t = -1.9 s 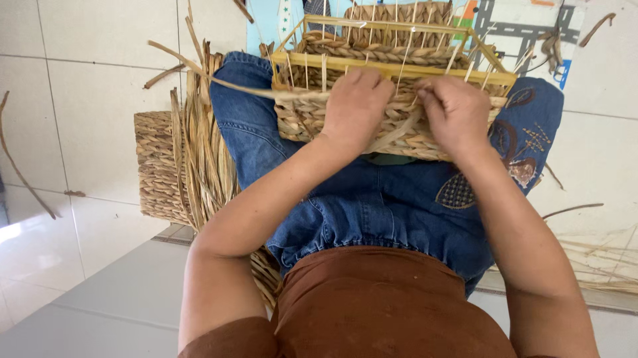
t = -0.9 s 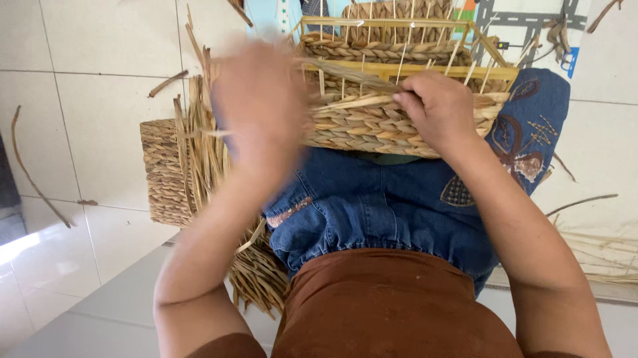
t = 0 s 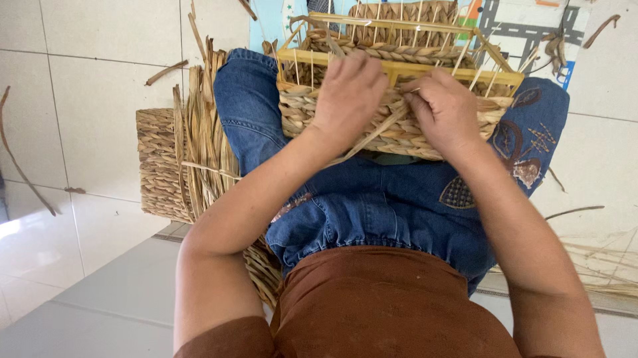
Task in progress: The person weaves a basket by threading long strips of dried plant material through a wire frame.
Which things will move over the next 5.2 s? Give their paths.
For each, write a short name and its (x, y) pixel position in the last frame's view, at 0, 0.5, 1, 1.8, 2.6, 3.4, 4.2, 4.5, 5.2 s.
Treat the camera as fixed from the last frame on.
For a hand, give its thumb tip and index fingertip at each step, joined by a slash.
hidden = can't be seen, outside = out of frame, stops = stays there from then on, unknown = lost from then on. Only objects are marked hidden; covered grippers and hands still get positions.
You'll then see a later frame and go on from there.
woven basket with yellow wire frame: (395, 89) (400, 94) (399, 95) (403, 89) (405, 103) (406, 97) (403, 94) stops
long dried plant strip: (364, 141) (346, 159) (272, 110) (395, 41) (372, 34) (397, 160) outside outside (377, 123)
short grayish dried plant strip: (337, 50) (337, 113) (272, 128) (289, 128) (336, 137) (331, 131) (331, 131) (331, 131) (347, 176)
left hand: (377, 94)/(382, 80) (280, 131)/(272, 138) (377, 100)/(378, 86) (400, 95)/(403, 88) (389, 101)/(392, 98) (352, 74)/(359, 55) (407, 60)/(398, 72) (409, 33)/(394, 62) (357, 162)/(357, 156)
right hand: (403, 100)/(403, 92) (410, 88)/(410, 84) (412, 87)/(413, 85) (407, 96)/(416, 82) (403, 110)/(413, 94) (404, 114)/(403, 104) (410, 111)/(407, 103) (385, 88)/(383, 83) (377, 194)/(384, 161)

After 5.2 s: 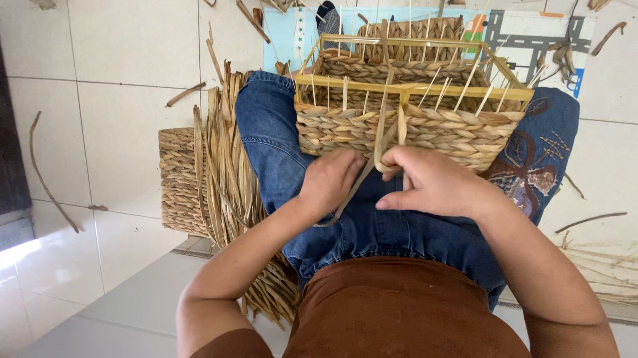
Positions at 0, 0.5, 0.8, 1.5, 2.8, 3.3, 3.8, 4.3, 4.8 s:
long dried plant strip: (381, 134) (365, 173) (319, 189) (264, 238) (330, 235) (311, 241) (292, 238) (272, 243) (272, 243)
short grayish dried plant strip: (354, 187) (366, 160) (372, 164) (367, 135) (343, 146) (318, 137) (313, 136) (313, 136) (268, 137)
tan dried plant strip: hidden hidden hidden hidden hidden hidden (221, 107) (320, 121) (284, 135)
left hand: (364, 173)/(363, 167) (377, 156)/(375, 126) (362, 126)/(372, 118) (387, 125)/(396, 110) (318, 162)/(314, 160) (217, 148)/(220, 148) (235, 142)/(228, 148) (233, 182)/(238, 169) (373, 121)/(368, 88)
right hand: (384, 203)/(390, 170) (343, 221)/(347, 202) (301, 273)/(271, 276) (406, 111)/(413, 106) (411, 104)/(405, 101) (402, 97)/(403, 85) (412, 87)/(413, 79) (406, 76)/(405, 73) (387, 117)/(387, 99)

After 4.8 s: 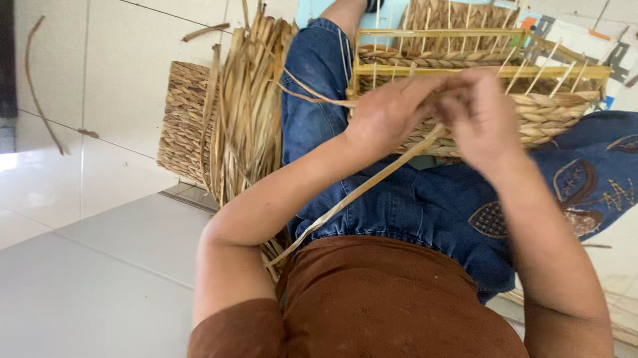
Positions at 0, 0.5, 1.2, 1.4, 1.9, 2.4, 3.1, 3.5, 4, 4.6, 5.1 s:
long dried plant strip: (359, 191) (376, 178) (433, 93) (318, 119) (400, 38) (326, 91) (306, 106) (317, 98) (301, 135) (400, 122) (291, 104)
short grayish dried plant strip: (314, 99) (318, 112) (308, 108) (304, 111) (307, 114) (311, 124) (301, 127) (329, 107) (316, 104) (303, 117) (300, 118)
tan dried plant strip: (334, 100) (329, 116) (314, 101) (310, 102) (317, 109) (312, 118) (296, 100) (345, 74) (316, 80) (305, 109) (295, 100)
left hand: (434, 109)/(444, 72) (419, 110)/(417, 105) (398, 99)/(398, 98) (394, 92)/(389, 90) (424, 104)/(418, 95) (394, 106)/(397, 100) (386, 107)/(385, 101) (397, 126)/(407, 110) (409, 128)/(409, 121) (379, 111)/(381, 108) (369, 96)/(369, 89)
right hand: (444, 109)/(452, 89) (447, 121)/(446, 115) (446, 84)/(449, 85) (450, 83)/(461, 82) (437, 111)/(443, 105) (427, 104)/(425, 99) (440, 82)/(444, 86) (415, 109)/(421, 103) (407, 106)/(411, 102) (410, 94)/(410, 92) (419, 90)/(424, 81)

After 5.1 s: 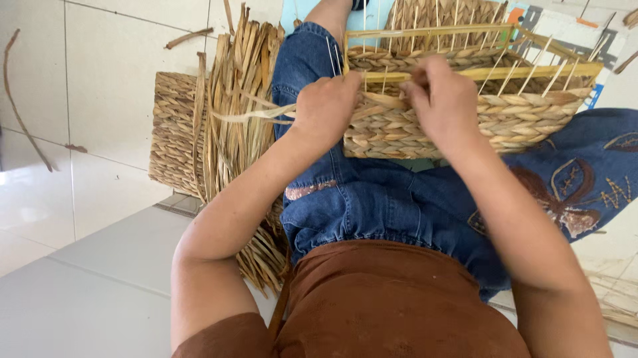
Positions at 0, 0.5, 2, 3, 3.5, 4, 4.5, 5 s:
long dried plant strip: (259, 114) (317, 41) (326, 111) (341, 151) (268, 122) (306, 70) (290, 75) (331, 185)
tan dried plant strip: (274, 104) (280, 116) (327, 95) (316, 56) (307, 52) (300, 53) (337, 132) (258, 150)
left hand: (350, 95)/(349, 88) (367, 98)/(370, 83) (322, 110)/(309, 99) (347, 109)/(343, 102) (342, 94)/(340, 90) (342, 118)/(338, 108) (328, 123)/(318, 102) (349, 85)/(347, 80)
right hand: (399, 85)/(404, 75) (387, 99)/(393, 95) (365, 110)/(373, 104) (378, 98)/(374, 93) (377, 88)/(378, 83) (351, 101)/(362, 104) (360, 90)/(365, 90) (365, 102)/(368, 93)

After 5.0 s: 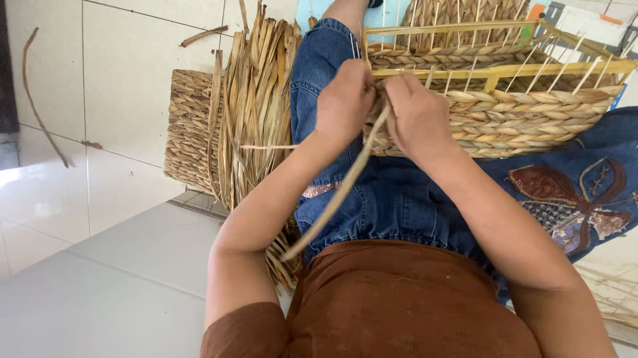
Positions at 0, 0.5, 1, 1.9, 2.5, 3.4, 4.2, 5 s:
woven basket with yellow wire frame: (488, 87) (488, 85) (488, 83) (482, 93) (497, 103) (478, 119) (466, 102) (469, 94)
long dried plant strip: (347, 184) (489, 126) (456, 92) (264, 88) (299, 94) (425, 123) (425, 70) (444, 73)
tan dried plant strip: (274, 147) (341, 127) (341, 127) (263, 99) (283, 122) (479, 264) (463, 228) (472, 232)
left hand: (368, 84)/(366, 79) (340, 80)/(336, 78) (340, 90)/(335, 78) (353, 96)/(353, 91) (353, 122)/(351, 113) (387, 108)/(385, 80) (385, 91)/(380, 62) (257, 118)/(246, 112)
right hand: (384, 101)/(388, 92) (402, 87)/(404, 83) (427, 83)/(424, 83) (391, 100)/(379, 89) (372, 108)/(377, 102) (562, 172)/(575, 174) (540, 149)/(554, 155) (576, 157)/(571, 145)

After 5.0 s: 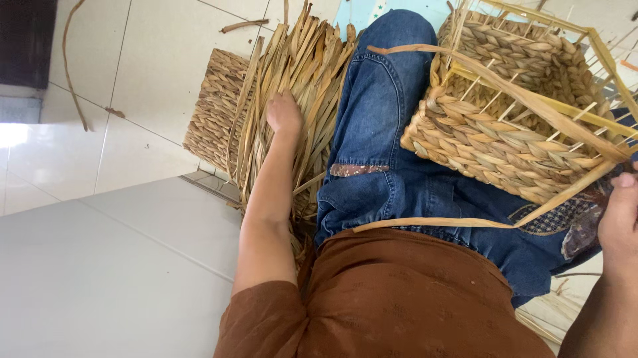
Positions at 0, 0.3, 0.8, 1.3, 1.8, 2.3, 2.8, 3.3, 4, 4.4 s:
woven basket with yellow wire frame: (518, 107) (521, 111) (537, 113) (537, 113) (537, 113) (523, 108) (513, 101) (511, 100) (522, 105) (514, 109)
long dried plant strip: (498, 82) (502, 87) (518, 106) (518, 106) (518, 106) (557, 85) (604, 149) (604, 144) (514, 115) (519, 110)
tan dried plant strip: (513, 225) (513, 225) (513, 225) (513, 225) (513, 225) (513, 225) (513, 225) (513, 225) (513, 225) (503, 214)
wide dried plant strip with pale tip: hidden hidden (277, 53) (515, 189) (445, 176) (456, 168) (472, 153) (475, 149) (425, 175) (488, 135)
left hand: (295, 106)/(285, 99) (291, 103)/(287, 98) (275, 77)/(281, 76) (410, 166)/(415, 162) (551, 190)/(573, 172) (553, 174)/(582, 160) (595, 158)/(615, 145) (578, 162)/(595, 156) (566, 154)/(575, 145) (505, 127)/(516, 90)
right hand: (626, 182)/(620, 170) (625, 196)/(625, 183) (609, 193)/(621, 184) (598, 216)/(602, 210) (614, 201)/(623, 191) (574, 176)/(592, 164) (616, 178)/(617, 174) (611, 179)/(616, 173) (618, 168)/(631, 155) (568, 162)/(584, 154)

